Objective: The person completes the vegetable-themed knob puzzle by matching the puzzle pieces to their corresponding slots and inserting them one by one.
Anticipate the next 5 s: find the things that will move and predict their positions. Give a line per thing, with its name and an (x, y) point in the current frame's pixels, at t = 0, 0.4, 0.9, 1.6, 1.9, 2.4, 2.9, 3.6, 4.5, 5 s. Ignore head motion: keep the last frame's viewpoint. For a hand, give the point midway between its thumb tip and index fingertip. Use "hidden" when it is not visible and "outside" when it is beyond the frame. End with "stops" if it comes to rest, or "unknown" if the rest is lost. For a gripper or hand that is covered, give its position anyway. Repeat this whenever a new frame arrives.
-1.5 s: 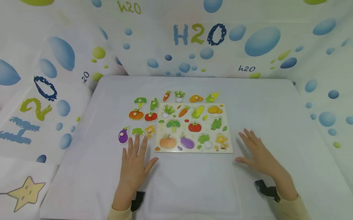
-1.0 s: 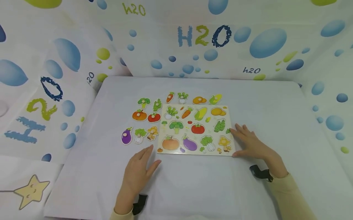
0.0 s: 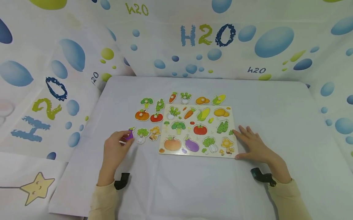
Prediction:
purple eggplant puzzle piece: (129, 136) (129, 136) (128, 136) (128, 136) (133, 136) (169, 140) (187, 143) (193, 147) stops
left hand: (128, 136) (124, 133) (124, 134) (123, 135) (127, 134) (162, 138) (180, 142) (186, 147) stops

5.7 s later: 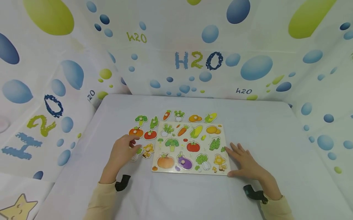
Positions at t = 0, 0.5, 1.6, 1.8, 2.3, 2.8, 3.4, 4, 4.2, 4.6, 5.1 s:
green and white cabbage puzzle piece: (137, 153) (137, 153) (136, 152) (136, 152) (137, 148) (168, 150) (201, 159) (205, 163) stops
left hand: (136, 143) (130, 151) (131, 154) (131, 154) (133, 150) (163, 152) (193, 159) (198, 163) stops

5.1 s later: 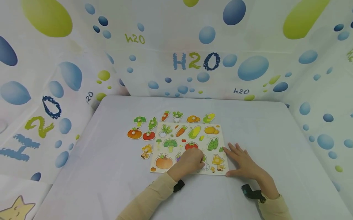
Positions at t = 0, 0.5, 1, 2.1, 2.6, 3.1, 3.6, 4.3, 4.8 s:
yellow mushroom puzzle piece: (147, 152) (147, 152) hidden (147, 151) (147, 151) (146, 151) (154, 147) (192, 152) (214, 160)
left hand: (197, 164) (197, 165) (160, 145) (144, 150) (144, 151) (142, 150) (149, 146) (187, 152) (207, 159)

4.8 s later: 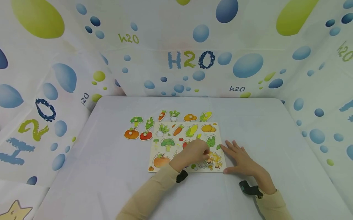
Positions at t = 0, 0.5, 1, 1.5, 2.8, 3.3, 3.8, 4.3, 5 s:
yellow mushroom puzzle piece: (211, 158) (217, 161) stops
left hand: (204, 157) (211, 159) (212, 160) (212, 160) (150, 127) (136, 131) (127, 133) stops

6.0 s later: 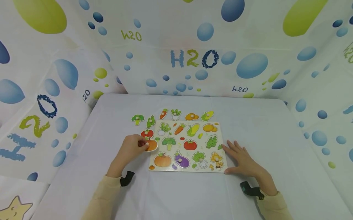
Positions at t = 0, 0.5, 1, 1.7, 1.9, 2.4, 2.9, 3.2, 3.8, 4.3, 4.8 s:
orange pumpkin puzzle piece: (149, 145) (160, 157) (163, 160) stops
left hand: (143, 146) (154, 157) (157, 160) (157, 161) (158, 161) (159, 161) (148, 141) (140, 130) (143, 132) stops

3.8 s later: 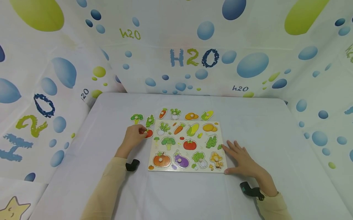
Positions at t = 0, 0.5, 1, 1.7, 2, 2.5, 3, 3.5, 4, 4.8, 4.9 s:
red tomato puzzle piece: (147, 133) (147, 134) (147, 134) (173, 136) (181, 140) (190, 144) stops
left hand: (142, 132) (142, 132) (142, 132) (168, 136) (177, 139) (185, 143) (186, 144) (185, 144) (185, 144) (148, 119) (143, 116)

